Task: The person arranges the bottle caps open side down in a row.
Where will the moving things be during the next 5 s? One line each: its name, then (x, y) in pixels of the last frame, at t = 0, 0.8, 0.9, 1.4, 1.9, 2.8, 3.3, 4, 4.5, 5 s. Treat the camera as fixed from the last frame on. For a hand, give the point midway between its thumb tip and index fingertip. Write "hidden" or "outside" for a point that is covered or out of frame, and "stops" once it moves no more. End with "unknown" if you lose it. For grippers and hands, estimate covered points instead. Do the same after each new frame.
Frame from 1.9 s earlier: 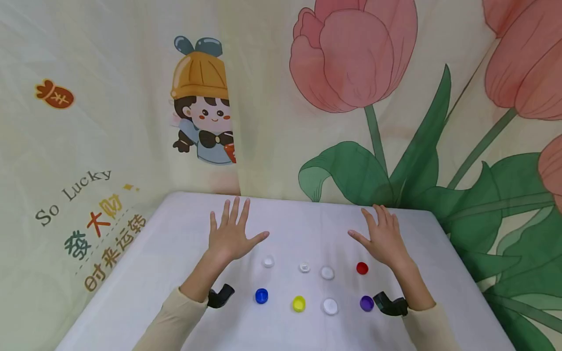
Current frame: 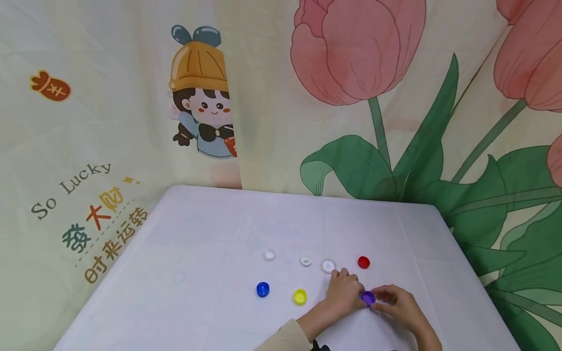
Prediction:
purple bottle cap: (368, 297) (360, 268) (358, 269) (357, 269) (354, 270) (353, 267) (355, 270) (357, 270) (356, 269) (366, 271)
left hand: (350, 294) (342, 267) (340, 267) (336, 265) (334, 268) (336, 265) (338, 268) (340, 268) (339, 268) (349, 270)
right hand: (354, 294) (348, 267) (346, 267) (344, 267) (342, 268) (343, 270) (344, 272) (343, 269) (344, 270) (353, 270)

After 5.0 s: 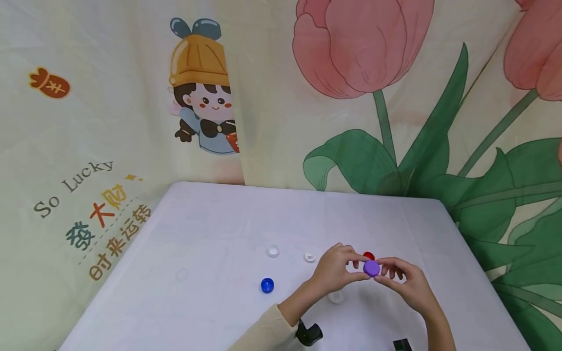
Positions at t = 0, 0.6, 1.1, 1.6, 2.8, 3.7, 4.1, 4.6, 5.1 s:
purple bottle cap: (371, 268) (373, 290) (373, 294) stops
large white bottle cap: (336, 296) (336, 296) (336, 296) (336, 296) (340, 288) (334, 264) (334, 265) (334, 265) (333, 259)
left hand: (354, 267) (355, 288) (352, 291) (330, 275) (319, 284) (314, 264) (310, 258) (313, 263) (312, 258)
right hand: (358, 267) (358, 288) (357, 292) (349, 278) (327, 285) (322, 263) stops

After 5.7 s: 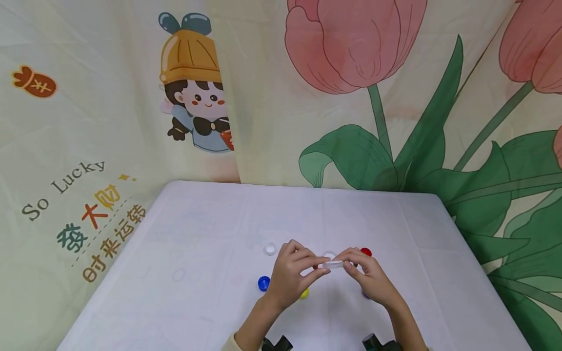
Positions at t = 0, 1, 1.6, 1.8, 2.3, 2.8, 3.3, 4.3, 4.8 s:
large white bottle cap: (333, 264) (334, 263) (338, 264) (336, 271) (334, 285) (332, 288) stops
yellow bottle cap: (304, 293) (304, 293) (304, 293) (304, 293) (304, 293) (304, 293) (304, 293) (303, 288) (308, 271)
left hand: (314, 262) (315, 262) (319, 263) (319, 268) (316, 282) (314, 285) (294, 268) (287, 285) (291, 269)
right hand: (321, 261) (322, 261) (325, 263) (323, 269) (321, 284) (320, 286) (313, 275) (291, 286) (294, 269)

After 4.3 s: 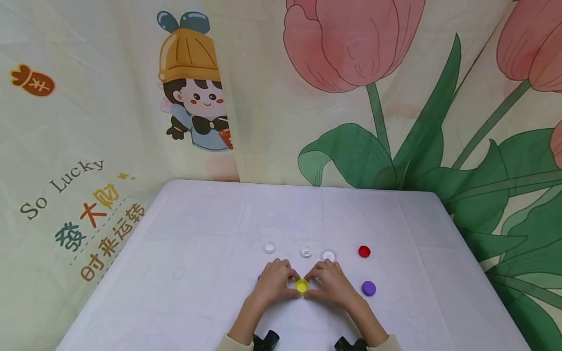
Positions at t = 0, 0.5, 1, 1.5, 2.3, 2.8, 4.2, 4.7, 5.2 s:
yellow bottle cap: (302, 286) (306, 267) (308, 263) (309, 266) (311, 265) (308, 264) (312, 259) (309, 259) (300, 268)
left hand: (285, 283) (290, 267) (292, 263) (292, 261) (293, 265) (291, 263) (294, 259) (291, 260) (283, 268)
right hand: (290, 284) (293, 267) (296, 263) (297, 265) (298, 265) (296, 265) (299, 258) (296, 260) (287, 268)

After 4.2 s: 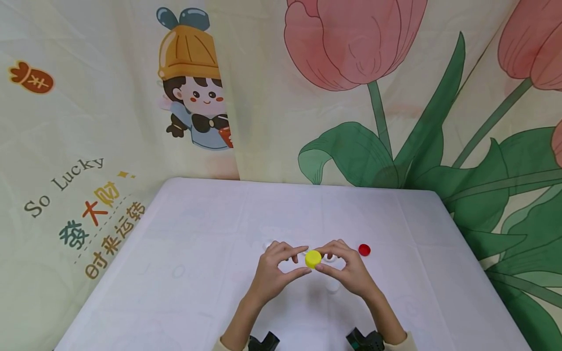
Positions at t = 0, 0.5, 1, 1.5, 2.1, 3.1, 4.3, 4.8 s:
yellow bottle cap: (313, 258) (309, 259) (300, 267) (297, 276) stops
blue bottle cap: hidden hidden hidden hidden hidden (265, 278) (284, 255) (294, 257)
left hand: (294, 257) (291, 259) (283, 266) (280, 275) (270, 269) (248, 276) (268, 254) (276, 255)
right hand: (299, 257) (296, 258) (288, 266) (286, 277) (288, 276) (255, 273) (272, 255) (282, 257)

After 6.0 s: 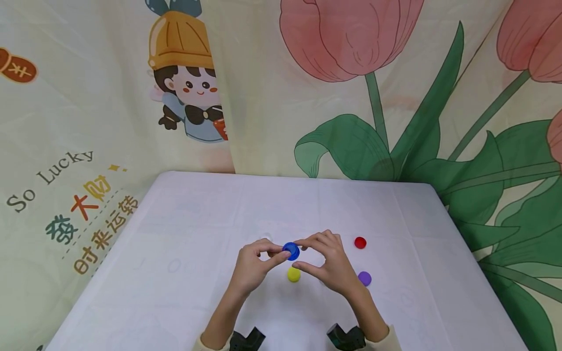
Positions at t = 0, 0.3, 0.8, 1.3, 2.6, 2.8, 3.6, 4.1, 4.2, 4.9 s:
blue bottle cap: (291, 252) (290, 249) (294, 256) (297, 254) (270, 244) (263, 249) (263, 270) stops
left hand: (275, 252) (274, 250) (277, 255) (278, 253) (254, 246) (248, 249) (247, 268) (243, 265) (240, 258) (250, 234)
right hand: (279, 253) (280, 256) (281, 253) (284, 251) (260, 243) (253, 247) (252, 267) (253, 264) (253, 259) (256, 234)

